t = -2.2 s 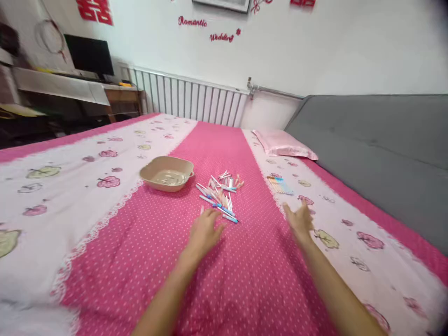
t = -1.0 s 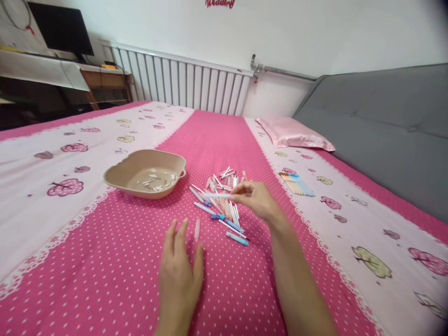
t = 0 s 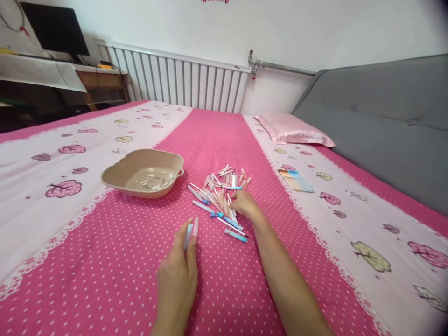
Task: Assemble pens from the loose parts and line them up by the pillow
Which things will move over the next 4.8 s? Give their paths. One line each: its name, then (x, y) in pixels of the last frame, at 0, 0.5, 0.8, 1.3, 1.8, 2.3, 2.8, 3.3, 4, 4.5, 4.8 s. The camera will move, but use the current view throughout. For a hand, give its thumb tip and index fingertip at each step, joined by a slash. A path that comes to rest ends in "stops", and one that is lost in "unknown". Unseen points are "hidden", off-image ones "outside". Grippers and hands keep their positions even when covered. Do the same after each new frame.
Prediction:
pale blue pen lower barrel: (188, 236) (185, 240) (185, 238) (192, 254) (196, 247) (199, 249) (197, 250) (193, 251) (178, 259) (180, 257) (180, 253)
white pen refill: hidden (233, 197) (224, 198) (226, 193) (226, 191) (210, 201) (205, 206) (201, 208) (189, 222) (181, 232) (183, 226)
left hand: (192, 239)/(186, 224) (193, 240)/(195, 230) (190, 240)/(197, 230) (198, 240)/(196, 229) (203, 243)/(205, 230) (205, 249)/(211, 234) (204, 249)/(209, 233) (203, 249)/(207, 232) (189, 246)/(193, 239) (187, 245)/(189, 237) (186, 243)/(187, 236)

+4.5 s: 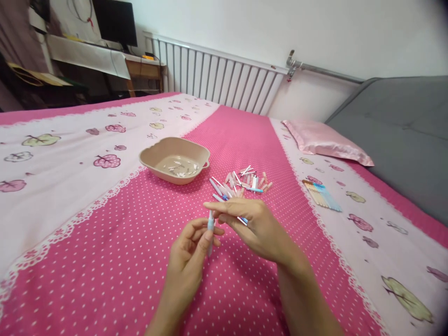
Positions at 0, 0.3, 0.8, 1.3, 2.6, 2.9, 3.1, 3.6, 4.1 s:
pale blue pen lower barrel: (210, 237) (208, 235) (207, 233) (205, 232) (200, 232) stops
white pen refill: (211, 216) (211, 211) (209, 210) (208, 209) (203, 209) stops
blue pen upper barrel: (255, 190) (252, 189) (249, 187) (253, 201) hidden hidden hidden hidden hidden
left hand: (214, 229)/(214, 223) (213, 227)/(212, 221) (210, 228)/(208, 221) (208, 227)/(206, 220) (203, 226)/(202, 220) stops
right hand: (222, 217)/(202, 205) (249, 189)/(243, 169) (252, 192)/(249, 182) (261, 188)/(257, 184) (247, 193)/(239, 188) (248, 194)/(239, 191) (245, 195)/(242, 197) (248, 196)/(244, 195) (257, 195)/(250, 192)

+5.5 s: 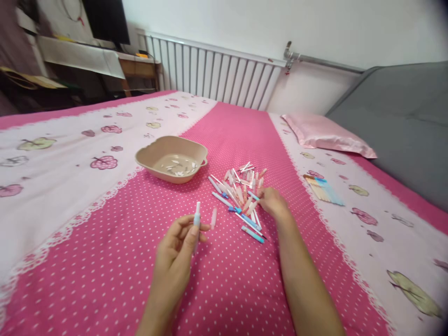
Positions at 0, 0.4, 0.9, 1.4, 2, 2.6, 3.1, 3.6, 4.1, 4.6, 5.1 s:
pale blue pen lower barrel: (196, 231) (194, 232) (199, 228) (201, 232) (201, 232) (201, 233) (205, 241) (205, 256) (206, 257) (204, 255) (207, 258)
white pen refill: (198, 207) (198, 210) (208, 213) hidden hidden hidden hidden hidden hidden hidden hidden
blue pen upper barrel: (255, 197) (241, 186) (227, 200) (225, 208) (226, 211) (224, 216) (216, 212) (211, 211) (211, 211) (210, 209) (211, 213)
left hand: (199, 225)/(198, 219) (196, 226)/(198, 221) (201, 230)/(205, 225) (204, 233)/(208, 225) (204, 234)/(208, 226) (205, 235)/(209, 226) (208, 233)/(215, 227) (209, 236)/(217, 233) (210, 236)/(216, 233) (209, 236)/(214, 233) (211, 237)/(218, 233)
right hand: (260, 199)/(258, 199) (247, 189)/(243, 186) (232, 198)/(228, 199) (233, 202)/(226, 203) (235, 207)/(230, 205) (232, 212)/(226, 211) (213, 219)/(209, 219) (209, 223)/(199, 227) (207, 226)/(209, 230) (205, 228)/(205, 222) (206, 227)/(200, 222)

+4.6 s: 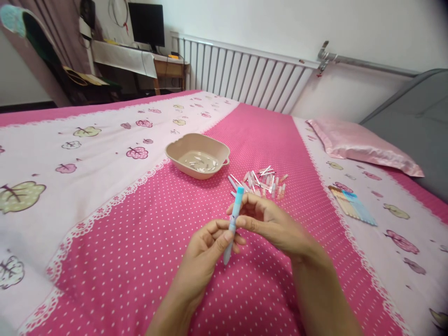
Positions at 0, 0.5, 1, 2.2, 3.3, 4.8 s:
blue pen upper barrel: (237, 204) (238, 208) (236, 206) (236, 207) (228, 212) (234, 211)
left hand: (234, 229)/(238, 228) (237, 231)/(242, 229) (235, 229)/(242, 225) (235, 229)/(242, 222) (242, 236)/(234, 230) (238, 234)/(243, 232)
right hand: (234, 221)/(232, 215) (235, 220)/(227, 215) (238, 218)/(224, 210) (235, 224)/(223, 213) (233, 232)/(228, 233) (232, 231)/(223, 233)

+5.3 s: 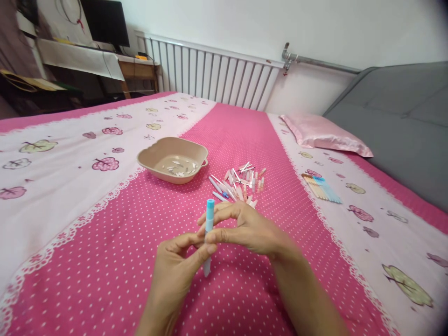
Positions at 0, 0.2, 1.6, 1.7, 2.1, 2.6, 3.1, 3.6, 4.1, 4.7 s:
pale blue pen lower barrel: (208, 258) (206, 252) (207, 258) (208, 259) (208, 259) (213, 245) (213, 245) (213, 245) (214, 244) (208, 243)
blue pen upper barrel: (210, 217) (203, 211) (208, 213) (208, 214) (208, 214) (221, 222) (222, 224) (222, 223) (222, 222) (215, 217)
dark blue pen clip cap: hidden (232, 209) (231, 207) (230, 208) (228, 207) (234, 196) (228, 202) (224, 207) (219, 206) (230, 203)
left hand: (220, 243)/(214, 238) (211, 233)/(213, 230) (212, 230)/(209, 224) (212, 230)/(209, 224) (212, 231)/(209, 226) (219, 239)/(218, 232) (220, 242)/(221, 233) (221, 241)/(222, 233) (218, 239)/(223, 230) (214, 235)/(215, 227)
right hand: (207, 234)/(199, 232) (240, 191)/(233, 182) (234, 209)/(229, 204) (234, 210)/(228, 206) (230, 209)/(225, 206) (235, 200)/(235, 189) (230, 207)/(230, 195) (227, 212)/(226, 200) (226, 213)/(223, 200) (233, 202)/(229, 198)

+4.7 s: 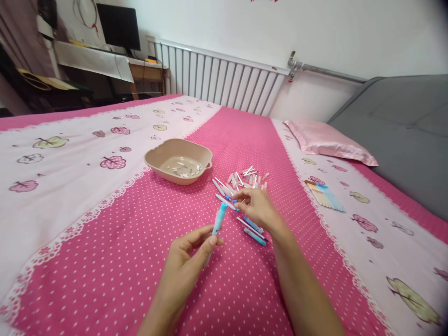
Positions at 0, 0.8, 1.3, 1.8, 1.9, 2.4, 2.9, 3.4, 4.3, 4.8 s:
turquoise pen clip cap: hidden (238, 204) (237, 198) (237, 202) (237, 203) (235, 207) (220, 198) (226, 202) (228, 203) (221, 198)
right hand: (237, 205)/(233, 200) (242, 206)/(237, 202) (240, 200)/(233, 191) (240, 203)/(233, 196) (241, 204)/(233, 197) (237, 207)/(229, 201) (232, 213)/(228, 197) (227, 207)/(221, 198) (227, 207)/(225, 211) (221, 214)/(220, 209)

